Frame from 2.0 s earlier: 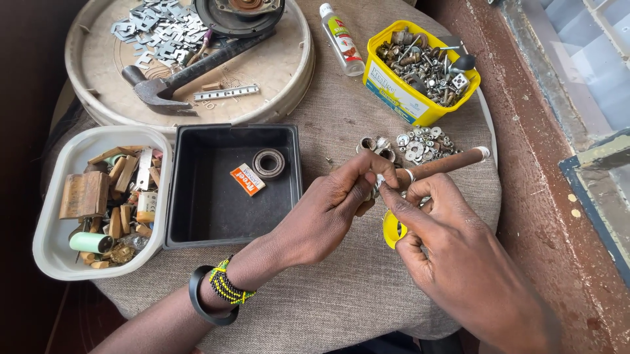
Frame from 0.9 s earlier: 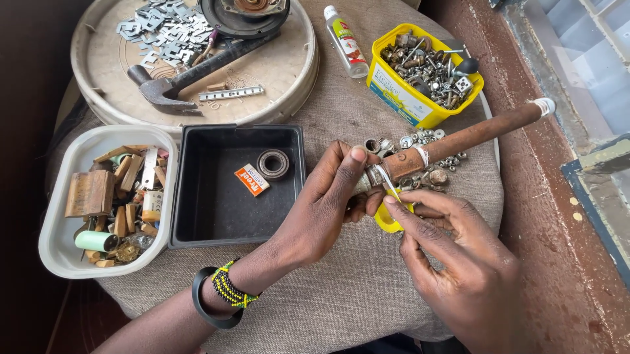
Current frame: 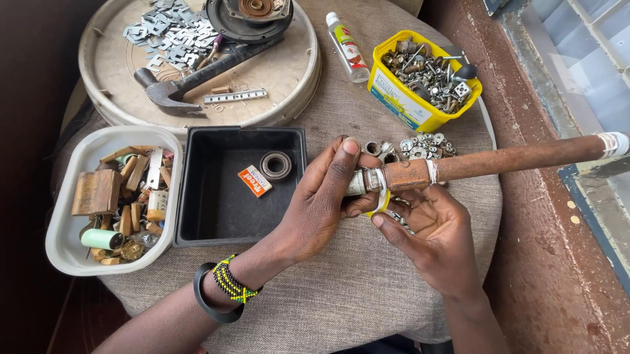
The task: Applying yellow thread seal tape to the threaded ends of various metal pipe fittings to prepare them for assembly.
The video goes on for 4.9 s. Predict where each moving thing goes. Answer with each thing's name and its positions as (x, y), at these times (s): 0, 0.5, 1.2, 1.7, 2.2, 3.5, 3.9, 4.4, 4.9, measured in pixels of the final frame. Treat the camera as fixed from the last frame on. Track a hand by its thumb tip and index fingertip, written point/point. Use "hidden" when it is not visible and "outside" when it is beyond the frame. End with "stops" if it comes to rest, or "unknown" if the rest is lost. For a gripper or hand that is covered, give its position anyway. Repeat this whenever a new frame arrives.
rusty metal pipe with fittings: (467, 165) (479, 221) (469, 249) (464, 243) (423, 209) (410, 130) (403, 128) (425, 157) (432, 166)
yellow spool of thread seal tape: (380, 204) (416, 165) (442, 183) (442, 176) (416, 170) (388, 261) (362, 243) stops
left hand: (351, 144)/(376, 169) (375, 165)/(391, 193) (405, 213)/(410, 205) (413, 216)/(393, 237) (394, 186)/(381, 200) (332, 132)/(320, 157) (329, 127)/(321, 150) (350, 142)/(346, 162) (361, 152)/(352, 152)
right hand: (377, 222)/(390, 177) (416, 189)/(422, 141) (448, 199)/(451, 164) (446, 186)/(456, 162) (394, 191)/(428, 152) (370, 288)/(374, 255) (355, 249)/(348, 220) (432, 161)/(419, 148) (438, 172)/(432, 165)

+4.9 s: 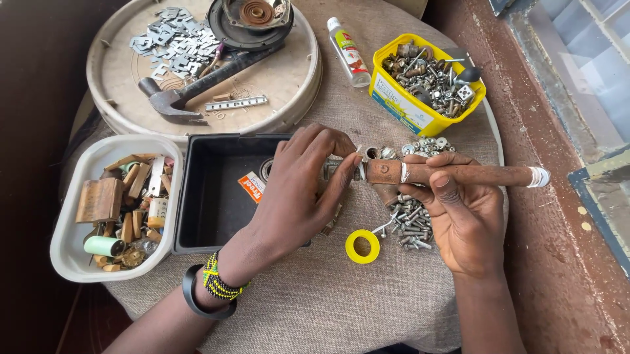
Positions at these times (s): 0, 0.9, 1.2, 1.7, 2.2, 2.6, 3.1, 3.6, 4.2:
rusty metal pipe with fittings: (429, 174) (451, 179) (456, 180) (459, 199) (449, 205) (444, 212) (421, 192) (430, 168) (434, 167)
left hand: (356, 160)/(348, 160) (376, 185)/(382, 181) (388, 201)/(383, 182) (374, 182)/(368, 173) (378, 181)/(361, 176) (361, 198)/(355, 201) (365, 201)/(373, 207) (393, 191)/(374, 172) (361, 183)/(376, 177)
right hand: (436, 179)/(431, 172) (453, 185)/(455, 172) (461, 188)/(459, 174) (453, 209)/(457, 196) (445, 215)/(447, 202) (445, 225)/(447, 210) (447, 190)/(459, 187) (443, 173)/(441, 159) (458, 173)/(454, 157)

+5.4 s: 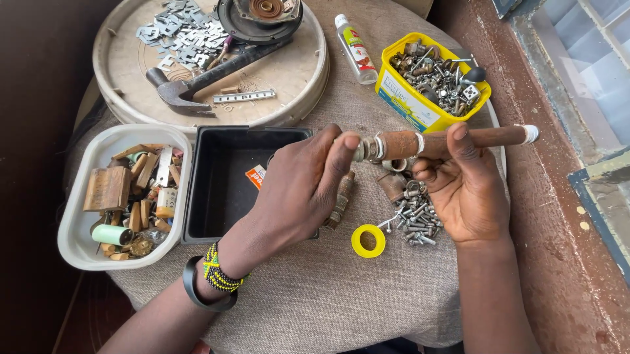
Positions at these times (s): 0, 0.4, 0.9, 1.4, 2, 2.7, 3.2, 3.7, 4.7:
rusty metal pipe with fittings: (435, 145) (391, 150) (394, 161) (385, 177) (388, 202) (388, 205) (388, 207) (397, 202) (409, 193)
yellow spool of thread seal tape: (368, 241) (368, 241) (371, 240) (396, 237) (400, 156) (389, 162) (377, 168) (387, 154) (404, 140)
left hand: (354, 142)/(340, 167) (310, 107)/(309, 151) (310, 106)/(316, 157) (328, 114)/(320, 164) (347, 133)/(353, 171) (354, 139)/(346, 178) (350, 137)/(343, 188) (362, 144)/(363, 188) (390, 186)/(377, 164)
right hand: (456, 129)/(437, 135) (383, 237)/(368, 206) (372, 265)/(354, 229) (388, 277)/(406, 212) (418, 161)/(399, 134) (411, 169)/(381, 144) (383, 183)/(377, 151) (384, 170)/(398, 140) (390, 159)/(422, 124)

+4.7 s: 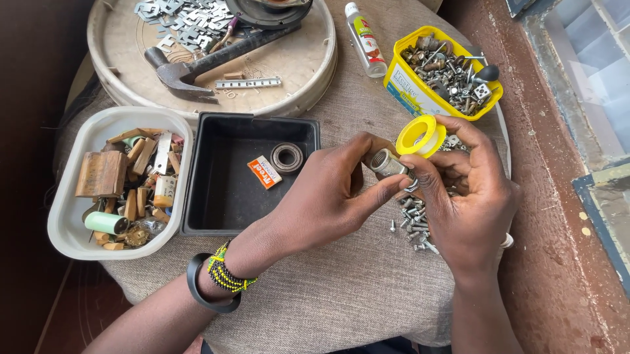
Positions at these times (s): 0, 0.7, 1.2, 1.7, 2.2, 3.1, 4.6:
rusty metal pipe with fittings: (425, 194) (448, 215) (468, 216) (471, 183) (453, 164) (504, 148) (474, 194)
yellow spool of thread seal tape: (420, 138) (424, 147) (411, 148) (401, 173) (396, 183) (413, 196) (436, 159)
left hand: (406, 185)/(392, 162) (407, 190)/(403, 166) (401, 172)/(405, 156) (384, 147)/(384, 146) (368, 129)/(368, 133) (391, 167)/(395, 141) (401, 187)/(402, 166)
right hand: (406, 157)/(442, 122) (434, 164)/(438, 126) (424, 144)/(407, 122) (415, 201)/(384, 151) (398, 170)/(393, 145) (406, 186)/(405, 167) (424, 153)/(409, 143)

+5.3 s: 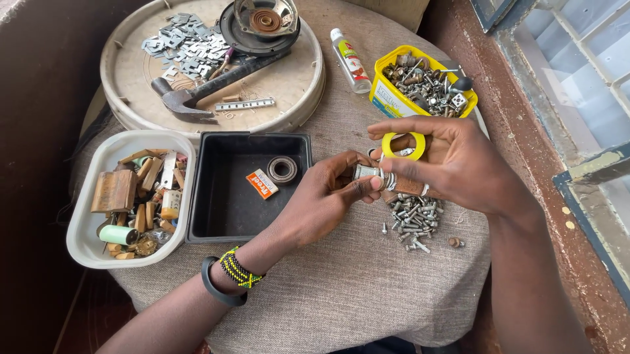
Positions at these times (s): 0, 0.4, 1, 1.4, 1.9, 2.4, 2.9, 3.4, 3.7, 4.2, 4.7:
rusty metal pipe with fittings: (433, 192) (432, 188) (418, 198) (421, 205) (404, 190) (412, 158) (395, 132) (401, 137) (405, 129) (409, 138) (412, 141)
yellow spool of thread seal tape: (404, 146) (397, 159) (418, 157) (415, 159) (411, 140) (500, 162) (387, 222) (372, 239) (364, 251) stops
left hand: (383, 182)/(381, 180) (375, 175)/(378, 168) (374, 181)/(380, 171) (379, 177)/(376, 176) (372, 173)/(373, 169) (353, 149)/(354, 138) (330, 130)/(336, 123) (335, 132)/(339, 126) (335, 129)/(341, 126) (333, 125)/(342, 140) (326, 119)/(344, 140)
right hand: (385, 169)/(367, 132) (377, 192)/(362, 141) (394, 176)/(387, 154) (381, 181)/(379, 170) (384, 154)/(378, 144) (444, 163)/(454, 165) (370, 230)/(361, 198) (370, 263)/(344, 244) (370, 275)/(345, 235) (462, 166)/(518, 119) (498, 155)/(495, 136)

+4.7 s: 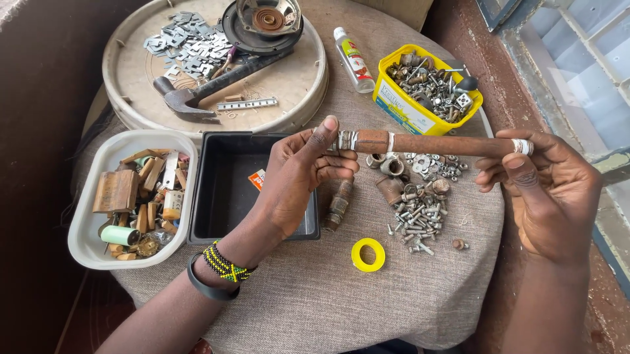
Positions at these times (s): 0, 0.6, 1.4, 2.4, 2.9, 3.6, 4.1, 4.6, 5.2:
rusty metal pipe with fittings: (419, 144) (411, 148) (403, 166) (429, 175) (435, 190) (432, 156) (422, 180) (471, 168) (411, 154)
left hand: (333, 122)/(350, 143) (339, 126)/(346, 148) (358, 142)/(357, 165) (388, 182)/(387, 145) (392, 192)/(395, 172) (338, 129)/(357, 148) (354, 138)/(371, 129) (359, 165)/(373, 153) (351, 174)/(344, 156)
right hand: (507, 159)/(504, 139) (391, 163)/(401, 141) (373, 180)/(371, 163) (423, 195)/(416, 154) (429, 212)/(422, 168) (502, 166)/(515, 137) (440, 214)/(427, 181) (486, 197)/(489, 171) (419, 172)/(421, 144)

